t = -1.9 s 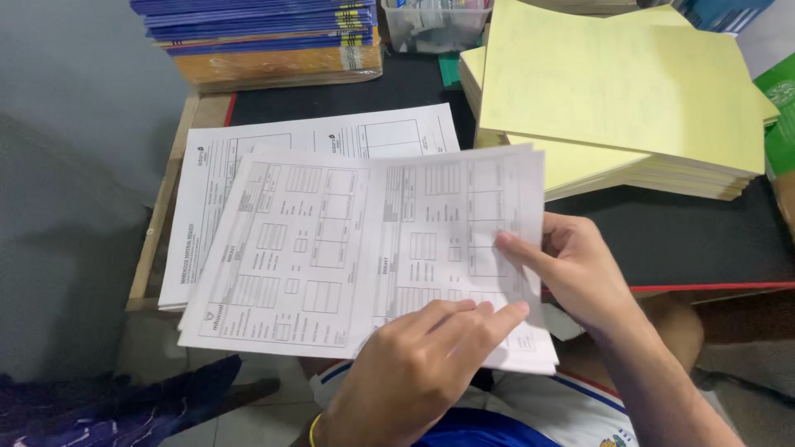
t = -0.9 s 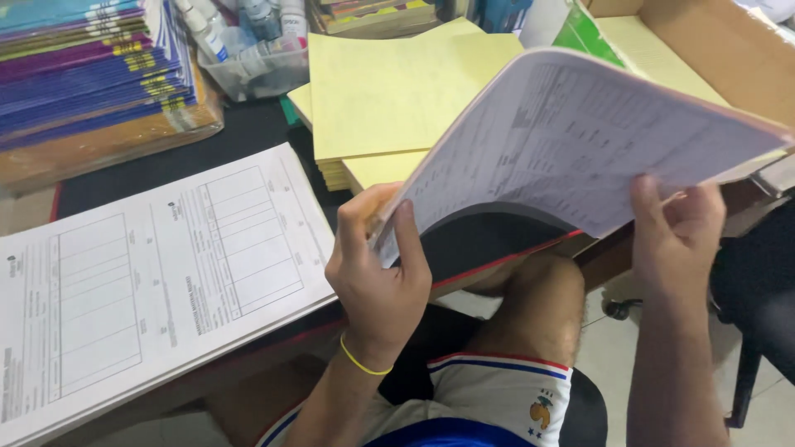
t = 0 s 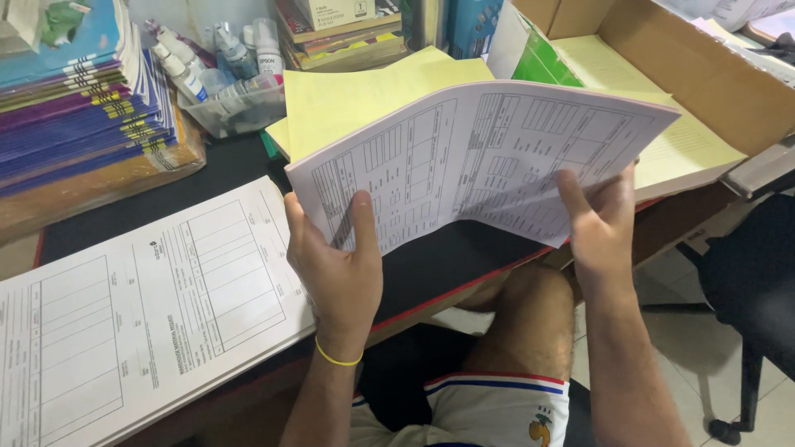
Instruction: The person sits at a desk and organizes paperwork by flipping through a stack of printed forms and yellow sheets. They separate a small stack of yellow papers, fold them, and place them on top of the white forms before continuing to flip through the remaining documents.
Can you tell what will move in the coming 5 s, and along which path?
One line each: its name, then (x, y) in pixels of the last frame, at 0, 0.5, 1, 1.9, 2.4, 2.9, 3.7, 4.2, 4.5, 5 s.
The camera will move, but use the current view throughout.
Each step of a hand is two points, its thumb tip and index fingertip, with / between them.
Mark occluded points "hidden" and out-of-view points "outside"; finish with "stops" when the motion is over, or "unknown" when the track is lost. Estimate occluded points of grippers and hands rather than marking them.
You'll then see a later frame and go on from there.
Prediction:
bundle of forms with yellow back sheet: (472, 159) (509, 185) (529, 226) (496, 344) (516, 340) (524, 189) (486, 163) (481, 151) (427, 93) (395, 83)
left hand: (363, 193)/(334, 192) (365, 219)/(348, 223) (370, 256)/(362, 266) (428, 370)/(424, 367) (416, 369)/(409, 331) (379, 281)/(349, 272) (381, 231)/(349, 222) (337, 179)/(323, 158) (259, 61)/(239, 44) (302, 111)/(254, 81)
right hand: (558, 174)/(591, 135) (591, 187)/(609, 168) (615, 234)/(614, 224) (603, 323)/(576, 303) (635, 324)/(615, 291) (637, 227)/(649, 204) (582, 193)/(599, 162) (613, 125)/(616, 112) (576, 37)/(587, 19) (482, 11)/outside

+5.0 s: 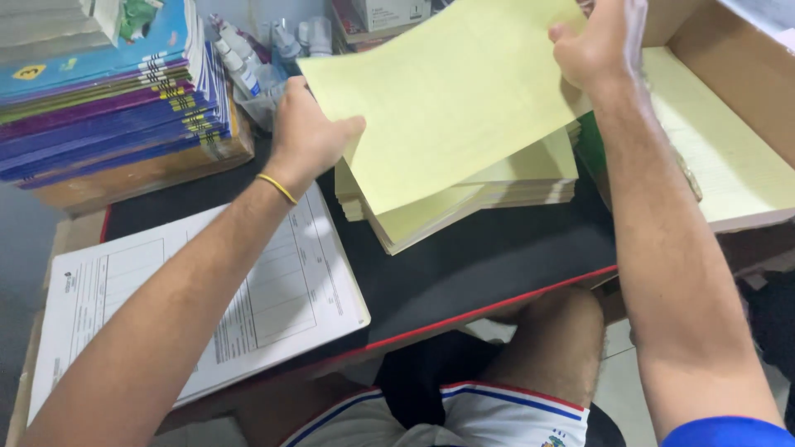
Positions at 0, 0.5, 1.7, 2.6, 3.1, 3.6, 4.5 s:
bundle of forms with yellow back sheet: (453, 99) (437, 137) (440, 138) (438, 141) (449, 155) stops
stack of white printed forms: (230, 310) (230, 310) (230, 310) (230, 310) (230, 310) (230, 310) (166, 308)
left hand: (358, 122)/(315, 88) (369, 144)/(363, 125) (358, 147)/(362, 123) (391, 205)/(401, 177) (345, 189)/(381, 156) (350, 357)/(298, 308) (303, 343)/(281, 300)
right hand: (552, 27)/outside (514, 76)/(517, 50) (511, 82)/(516, 67) (512, 85)/(516, 63) (520, 69)/(517, 44) (397, 284)/(388, 275) (328, 316)/(326, 308)

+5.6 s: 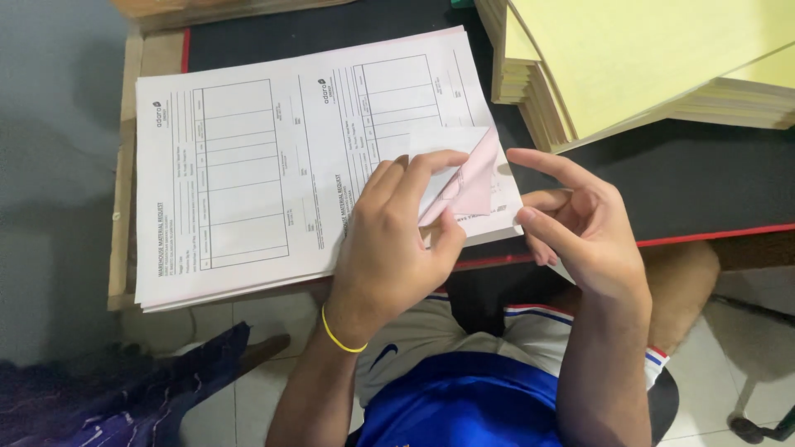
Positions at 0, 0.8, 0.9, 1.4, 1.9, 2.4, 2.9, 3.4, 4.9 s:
left hand: (440, 216)/(461, 161) (470, 194)/(464, 155) (448, 183)/(450, 148) (488, 220)/(460, 150) (417, 190)/(481, 140) (464, 190)/(465, 159) (455, 181)/(455, 152) (428, 223)/(456, 138) (444, 171)/(437, 172)
right hand: (516, 213)/(507, 156) (509, 208)/(514, 167) (511, 201)/(511, 167) (508, 205)/(519, 172) (509, 203)/(522, 165) (512, 194)/(504, 172) (512, 195)/(511, 197) (516, 196)/(518, 198) (503, 193)/(498, 189)

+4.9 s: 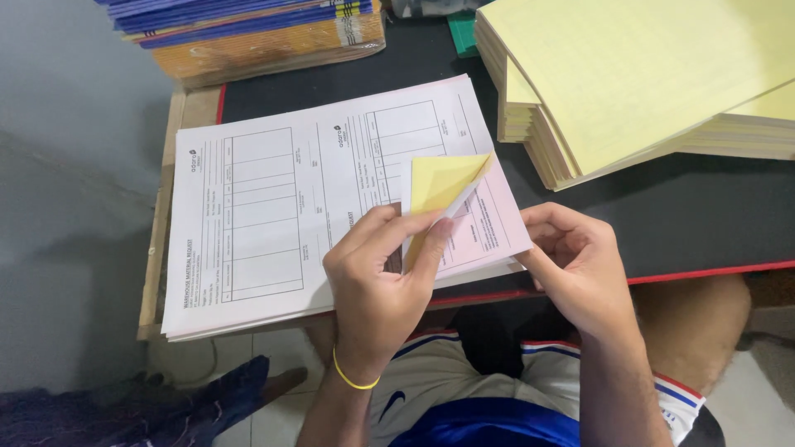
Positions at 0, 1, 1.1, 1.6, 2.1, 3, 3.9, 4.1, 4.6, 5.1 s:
left hand: (446, 220)/(439, 220) (455, 230)/(434, 227) (456, 231)/(442, 231) (462, 235)/(449, 233) (446, 231)/(442, 243) (460, 235)/(444, 239) (460, 232)/(441, 241) (461, 233)/(439, 233) (463, 235)/(451, 210) (459, 233)/(453, 230)

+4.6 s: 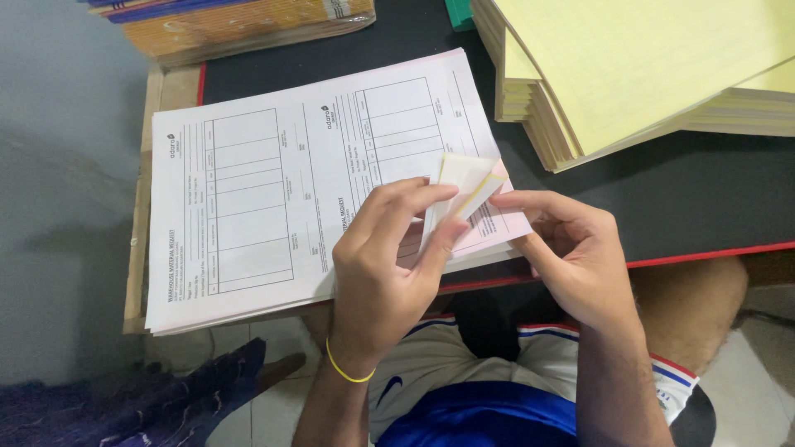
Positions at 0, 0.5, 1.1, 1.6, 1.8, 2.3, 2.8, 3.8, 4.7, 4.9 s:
left hand: (461, 219)/(448, 193) (457, 217)/(450, 214) (464, 229)/(445, 223) (459, 225)/(447, 219) (441, 208)/(433, 197) (474, 223)/(466, 187) (465, 219)/(459, 185) (423, 229)/(486, 198) (423, 213)/(466, 185) (489, 243)/(466, 187)
right hand: (507, 228)/(492, 204) (507, 227)/(492, 205) (506, 227)/(492, 203) (505, 224)/(494, 202) (507, 223)/(497, 203) (504, 216)/(496, 196) (510, 226)/(529, 192) (510, 228)/(524, 190) (509, 225)/(519, 195) (503, 225)/(530, 194)

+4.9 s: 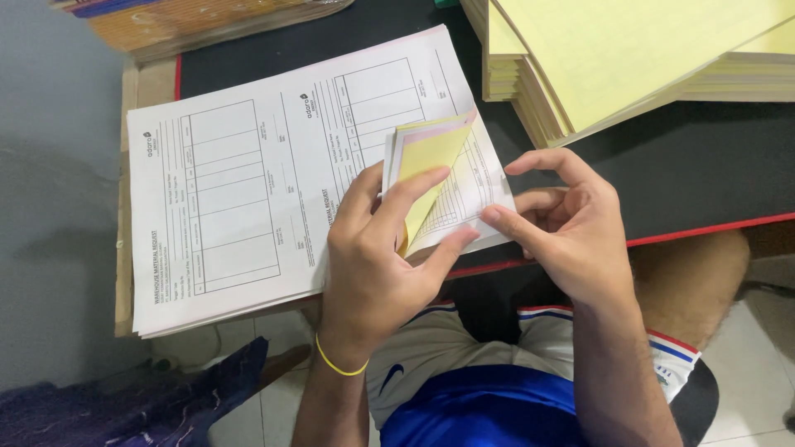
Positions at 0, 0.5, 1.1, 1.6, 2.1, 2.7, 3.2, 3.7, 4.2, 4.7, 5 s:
left hand: (470, 230)/(440, 174) (414, 192)/(404, 189) (393, 183)/(373, 173) (473, 228)/(440, 172) (461, 219)/(438, 198) (445, 205)/(432, 192) (412, 194)/(391, 158) (458, 213)/(446, 193) (445, 204)/(436, 183) (475, 226)/(449, 174) (458, 211)/(444, 185)
right hand: (485, 211)/(513, 177) (496, 207)/(495, 174) (494, 208)/(500, 180) (482, 211)/(506, 174) (496, 198)/(490, 202) (500, 196)/(500, 212) (493, 200)/(507, 218) (499, 193)/(502, 216) (537, 195)/(486, 190) (493, 211)/(514, 180) (493, 209)/(496, 174)

